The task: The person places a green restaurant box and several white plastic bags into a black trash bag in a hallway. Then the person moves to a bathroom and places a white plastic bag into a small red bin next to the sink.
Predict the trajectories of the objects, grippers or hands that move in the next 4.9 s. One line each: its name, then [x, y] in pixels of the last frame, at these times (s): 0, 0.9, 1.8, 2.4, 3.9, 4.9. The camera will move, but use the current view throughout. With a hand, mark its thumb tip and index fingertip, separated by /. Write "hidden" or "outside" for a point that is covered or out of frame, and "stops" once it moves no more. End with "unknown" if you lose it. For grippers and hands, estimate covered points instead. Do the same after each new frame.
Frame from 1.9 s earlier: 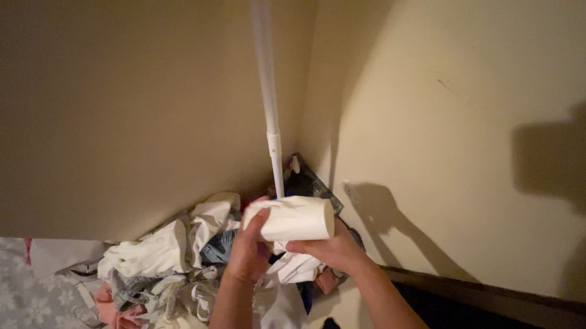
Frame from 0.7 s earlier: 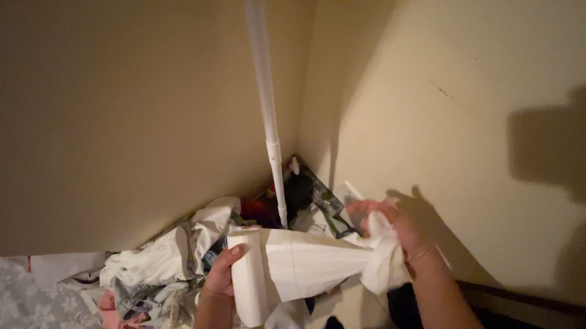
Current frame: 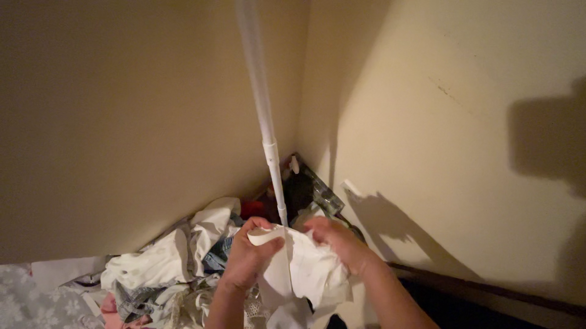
roll of white plastic bags: [272, 265] [236, 218] hidden hidden hidden hidden
white plastic bag: [320, 268] [321, 242] [329, 264] outside hidden hidden
left hand: [281, 241]/[270, 230] [224, 218]/[208, 219] [299, 268]/[302, 259] outside unknown
right hand: [316, 227]/[309, 230] [355, 209]/[347, 218] [366, 248]/[358, 247] outside unknown

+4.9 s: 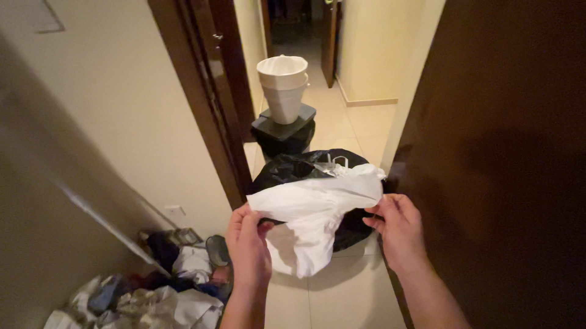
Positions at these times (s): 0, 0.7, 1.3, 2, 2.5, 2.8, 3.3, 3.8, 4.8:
white plastic bag: [309, 215] [312, 221] [306, 214] [282, 219] [259, 248] [228, 266] [220, 261] [217, 230] [455, 220]
dark brown wooden door: [504, 160] [504, 160] [504, 160] [504, 160] [504, 160] [504, 160] [435, 165] [319, 137] [310, 128]
left hand: [255, 213]/[256, 210] [273, 201]/[275, 196] [280, 189]/[282, 191] [260, 186]/[266, 194] [241, 207]/[244, 207] [214, 222]/[221, 223] [206, 233]/[209, 234] [227, 270]/[229, 265] [416, 187]/[420, 192]
right hand: [386, 198]/[377, 201] [336, 203]/[338, 191] [344, 168]/[337, 167] [299, 200]/[297, 189] [269, 204]/[269, 197] [246, 223]/[246, 216] [242, 230]/[240, 226] [251, 250]/[257, 252] [479, 195]/[466, 194]

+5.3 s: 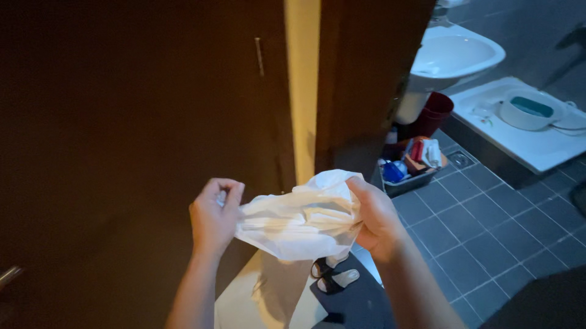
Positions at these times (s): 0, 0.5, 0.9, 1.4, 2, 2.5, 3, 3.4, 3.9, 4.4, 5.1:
white plastic bag: [298, 224] [377, 176] [414, 156] [442, 152] [497, 132] [539, 121] [551, 92] [538, 77] [533, 85] [476, 92] [434, 112]
left hand: [244, 185]/[240, 188] [370, 155]/[369, 152] [414, 140]/[414, 130] [404, 133]/[408, 132] [446, 111]/[435, 114] [525, 100]/[530, 95] [526, 73]/[527, 73] [524, 65]/[524, 74] [519, 75]/[517, 75] [459, 76]/[450, 75] [438, 110]/[434, 103]
right hand: [350, 178]/[326, 179] [386, 144]/[388, 140] [448, 145]/[444, 141] [467, 147]/[474, 138] [566, 129]/[559, 131] [556, 100]/[558, 98] outside [554, 63]/[559, 52] [547, 78]/[551, 76] [489, 85]/[485, 85] [446, 109]/[448, 108]

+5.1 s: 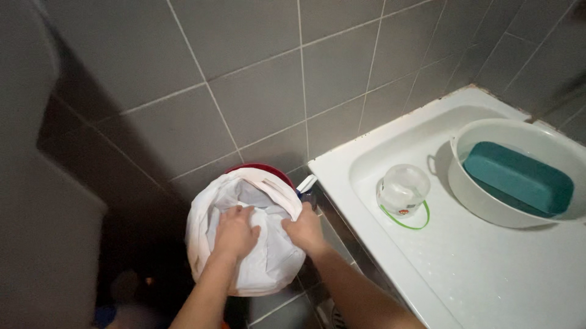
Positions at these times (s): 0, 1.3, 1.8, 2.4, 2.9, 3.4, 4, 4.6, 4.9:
white plastic bag: [247, 233] [285, 249] [285, 253] [291, 245] [286, 254] [278, 247] [282, 226] stops
left hand: [258, 228]/[252, 206] [264, 185]/[261, 181] [260, 194]/[255, 195] [296, 263]/[293, 232] [262, 197]/[258, 195] [215, 245]/[243, 235] [293, 280]/[300, 276] [310, 271]/[303, 263] [305, 271]/[313, 272]
right hand: [285, 220]/[299, 209] [309, 197]/[306, 197] [322, 211]/[327, 212] [345, 246]/[342, 239] [340, 225]/[326, 229] [322, 229]/[316, 220] [299, 286]/[300, 273] [295, 308]/[295, 300] [307, 314]/[305, 317]

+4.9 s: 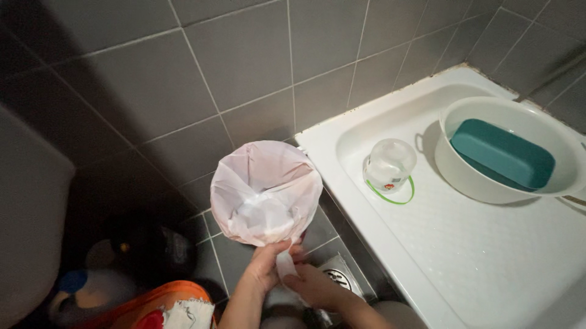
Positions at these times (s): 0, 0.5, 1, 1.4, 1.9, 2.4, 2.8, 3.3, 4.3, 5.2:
left hand: [288, 241]/[297, 242] [282, 250]/[280, 245] [276, 261]/[273, 259] [253, 257]/[251, 256] [254, 257]/[251, 257] [256, 261]/[259, 263] [264, 264]/[270, 255] [263, 263]/[264, 256] [271, 254]/[279, 255] [250, 270]/[249, 267]
right hand: [289, 282]/[287, 286] [301, 238]/[304, 234] [229, 256]/[231, 257] [219, 250]/[221, 252] [259, 259]/[262, 261] [265, 257]/[262, 258] [279, 257]/[279, 260] [267, 269]/[271, 261] [278, 258]/[280, 255] [311, 228]/[315, 223]

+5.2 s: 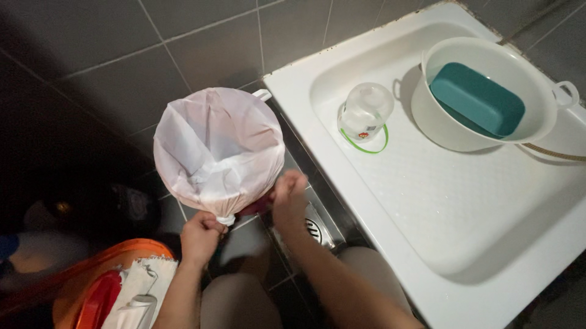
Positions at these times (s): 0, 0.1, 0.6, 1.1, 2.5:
white plastic bag: [219, 151] [217, 151] [184, 147] [182, 150] hidden
small red bin: [223, 160] [221, 160] [187, 157] [180, 154] hidden
left hand: [217, 224]/[216, 221] [212, 222]/[208, 218] [152, 176]/[149, 172] [145, 187]/[130, 174] unknown
right hand: [280, 179]/[284, 174] [282, 170]/[295, 155] [214, 179]/[244, 159] [207, 192]/[230, 176] unknown

